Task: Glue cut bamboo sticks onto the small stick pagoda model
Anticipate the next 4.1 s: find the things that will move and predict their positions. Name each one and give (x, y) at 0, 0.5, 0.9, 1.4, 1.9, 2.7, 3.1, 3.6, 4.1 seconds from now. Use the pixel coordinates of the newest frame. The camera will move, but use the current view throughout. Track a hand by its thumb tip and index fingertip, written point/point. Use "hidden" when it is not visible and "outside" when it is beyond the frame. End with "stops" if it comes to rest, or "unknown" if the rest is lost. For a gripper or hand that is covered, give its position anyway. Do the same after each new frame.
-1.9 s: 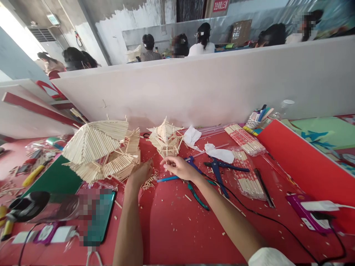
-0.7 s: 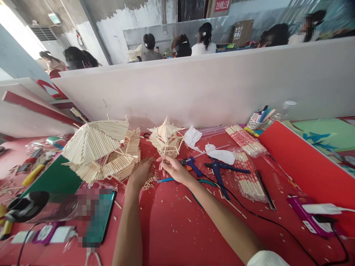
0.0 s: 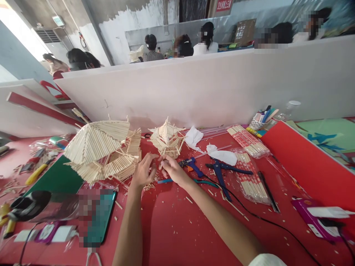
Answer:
cut bamboo stick: hidden hidden (158, 157) (160, 160) (157, 161) (163, 167) (167, 167) (170, 168) (170, 165)
left hand: (153, 165)/(158, 159) (161, 167)/(162, 159) (161, 167)/(162, 157) (156, 165)/(161, 162) (147, 162)/(152, 160) (155, 164)/(159, 167) (160, 163)/(165, 163) (166, 160)/(168, 159) (166, 160)/(166, 158)
right hand: (159, 162)/(159, 162) (158, 163)/(159, 164) (159, 161)/(159, 162) (161, 161)/(163, 160) (165, 162)/(162, 150) (170, 160)/(166, 153) (174, 157)/(169, 153) (173, 155)/(166, 155) (169, 152)/(169, 155)

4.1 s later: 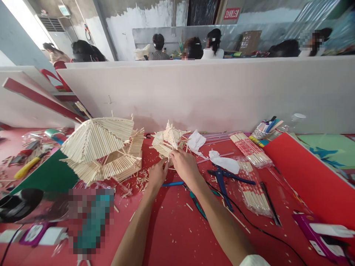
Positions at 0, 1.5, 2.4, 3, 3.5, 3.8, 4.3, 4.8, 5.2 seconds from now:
right hand: (173, 155)/(172, 158) (174, 154)/(174, 158) (174, 155)/(173, 157) (174, 154)/(174, 157) (175, 154)/(174, 156) (175, 154)/(174, 155) (181, 160)/(180, 163) (187, 162)/(192, 170) (195, 170)/(198, 172)

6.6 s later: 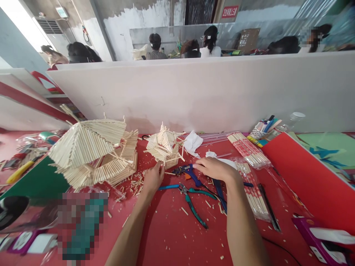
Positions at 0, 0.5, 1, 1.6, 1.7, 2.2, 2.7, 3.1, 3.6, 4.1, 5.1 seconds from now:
cut bamboo stick: (169, 174) (168, 174) (168, 174) (168, 173) (168, 174) (168, 174) (169, 175) (169, 175) (169, 175) (166, 185) (146, 173)
left hand: (163, 166)/(162, 166) (162, 166)/(162, 165) (160, 166)/(161, 164) (160, 167)/(160, 165) (160, 167)/(160, 165) (161, 167)/(162, 166) (162, 167)/(163, 164) (162, 167)/(163, 165) (162, 167)/(162, 165) (164, 172)/(164, 176) (150, 165)/(152, 166)
right hand: (194, 166)/(203, 172) (198, 174)/(200, 173) (194, 165)/(202, 172) (196, 160)/(201, 166) (196, 161)/(200, 165) (186, 161)/(186, 164) (168, 162)/(164, 163) (168, 162)/(164, 163) (167, 162)/(167, 164) (176, 158)/(179, 163) (183, 171)/(187, 177)

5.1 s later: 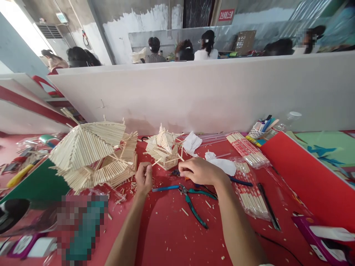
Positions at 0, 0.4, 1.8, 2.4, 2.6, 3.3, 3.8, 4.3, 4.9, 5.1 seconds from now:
cut bamboo stick: (146, 174) (147, 173) hidden hidden hidden (164, 169) (165, 169) (164, 170) (163, 174) (163, 174)
left hand: (149, 166)/(151, 168) (151, 165)/(152, 165) (153, 165)/(153, 164) (154, 165)/(154, 164) (154, 165)/(154, 164) (162, 173)/(162, 174) (165, 174)/(165, 178) (166, 173)/(164, 174) (162, 171)/(165, 169) (161, 170)/(165, 169)
right hand: (182, 172)/(186, 177) (185, 171)/(194, 172) (192, 175)/(196, 175) (194, 166)/(196, 166) (195, 167)/(208, 168) (177, 176)/(164, 166) (176, 175)/(162, 165) stops

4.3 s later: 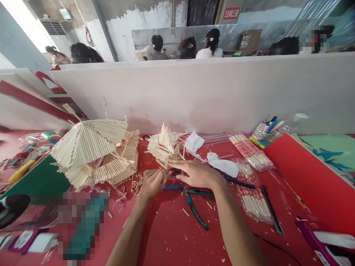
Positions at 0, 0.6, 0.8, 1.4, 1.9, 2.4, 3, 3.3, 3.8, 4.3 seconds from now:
cut bamboo stick: (166, 169) (165, 173) (164, 173) (165, 174) (165, 174) (165, 174) (163, 174) (162, 173) (158, 174) (156, 173)
left hand: (167, 173)/(165, 174) (163, 170)/(167, 169) (163, 170)/(167, 168) (163, 171)/(167, 169) (163, 172)/(167, 169) (163, 171)/(167, 169) (163, 170)/(166, 168) (163, 169)/(166, 167) (161, 169)/(164, 166) (159, 167)/(161, 165)

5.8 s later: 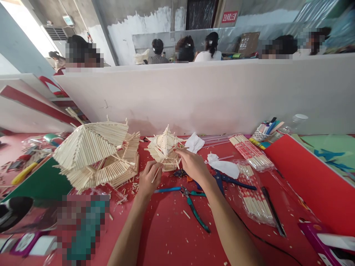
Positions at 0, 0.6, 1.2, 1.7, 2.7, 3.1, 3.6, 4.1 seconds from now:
right hand: (183, 157)/(173, 152) (181, 157)/(173, 155) (175, 166)/(162, 164) (176, 167)/(162, 164) (200, 155)/(191, 151) (196, 179)/(198, 178) (192, 181)/(194, 177) (157, 196)/(158, 192)

